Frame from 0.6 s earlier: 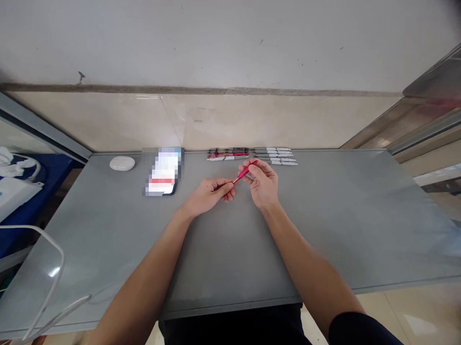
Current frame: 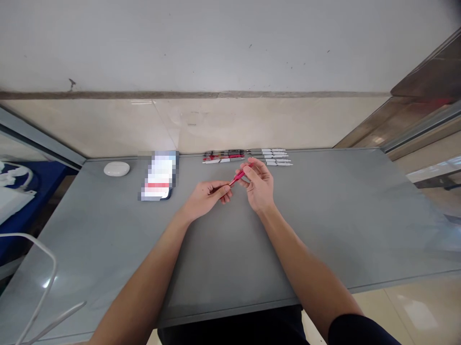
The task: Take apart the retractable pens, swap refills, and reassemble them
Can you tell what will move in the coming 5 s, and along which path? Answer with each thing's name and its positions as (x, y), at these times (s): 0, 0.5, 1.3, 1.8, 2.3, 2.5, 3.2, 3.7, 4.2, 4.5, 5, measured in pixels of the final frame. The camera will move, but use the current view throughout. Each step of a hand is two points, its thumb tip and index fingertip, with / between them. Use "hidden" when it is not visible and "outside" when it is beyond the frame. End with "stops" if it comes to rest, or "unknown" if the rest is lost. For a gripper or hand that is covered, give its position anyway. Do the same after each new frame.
right hand: (247, 167)/(248, 163) (247, 167)/(249, 166) (248, 168)/(252, 170) (254, 169)/(251, 166) (251, 167)/(252, 166) (252, 168)/(252, 164) (255, 170)/(254, 167) stops

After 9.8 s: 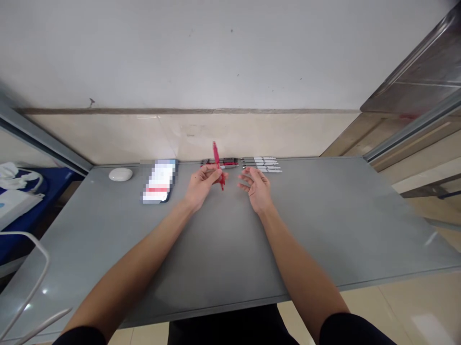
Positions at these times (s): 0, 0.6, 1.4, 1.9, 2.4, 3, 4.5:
red retractable pen: (218, 167) (222, 178) (252, 185) stops
left hand: (222, 172)/(222, 172) (225, 182)/(226, 175) (224, 199)/(220, 183) stops
right hand: (252, 170)/(247, 171) (245, 172)/(241, 174) (273, 177)/(270, 182) stops

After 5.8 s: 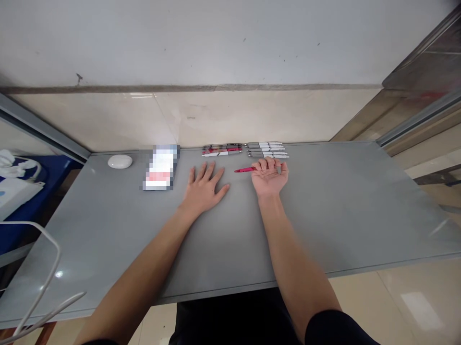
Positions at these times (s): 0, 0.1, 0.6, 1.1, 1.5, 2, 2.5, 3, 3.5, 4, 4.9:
red retractable pen: (257, 169) (258, 168) (254, 170) (248, 170) (244, 169) (244, 173) (266, 160) (267, 159) stops
left hand: (227, 186)/(224, 169) (227, 186)/(223, 169) (229, 185)/(228, 166) (233, 180)/(238, 172) (227, 177)/(233, 173) (228, 179)/(230, 168) (227, 180)/(225, 168) (227, 180)/(224, 168) (226, 180)/(224, 167) (225, 182)/(224, 168) (222, 155)/(225, 154)
right hand: (282, 162)/(278, 168) (284, 161)/(278, 167) (285, 159)/(274, 167) (276, 154)/(263, 167) (241, 172)/(233, 163) (243, 175)/(231, 175) (265, 162)/(259, 160) (270, 157)/(262, 159) (269, 157)/(262, 157) (236, 182)/(232, 172) (237, 183)/(232, 172)

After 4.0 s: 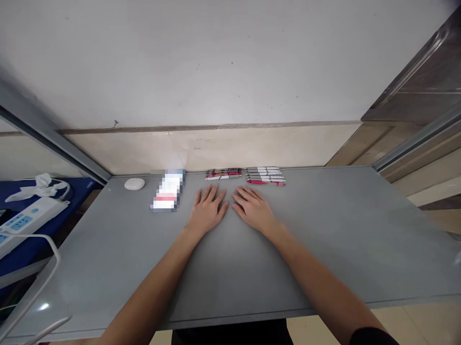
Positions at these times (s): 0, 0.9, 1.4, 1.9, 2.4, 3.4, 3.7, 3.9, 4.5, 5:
white pen with gray grip: (224, 177) (224, 177) (226, 178) (228, 180) (232, 193) (235, 198) stops
left hand: (226, 204)/(225, 190) (224, 179)/(227, 177) (222, 180)/(227, 178) (222, 182)/(227, 180) (229, 196)/(233, 194) (232, 200)/(232, 212) (233, 200)/(236, 209) stops
right hand: (235, 204)/(232, 195) (236, 205)/(232, 195) (237, 205)/(233, 195) (236, 204)/(232, 195) (244, 182)/(238, 176) (243, 185)/(244, 184) (242, 183)/(243, 182) (244, 183)/(247, 183) (243, 183)/(245, 182) (243, 183)/(244, 181)

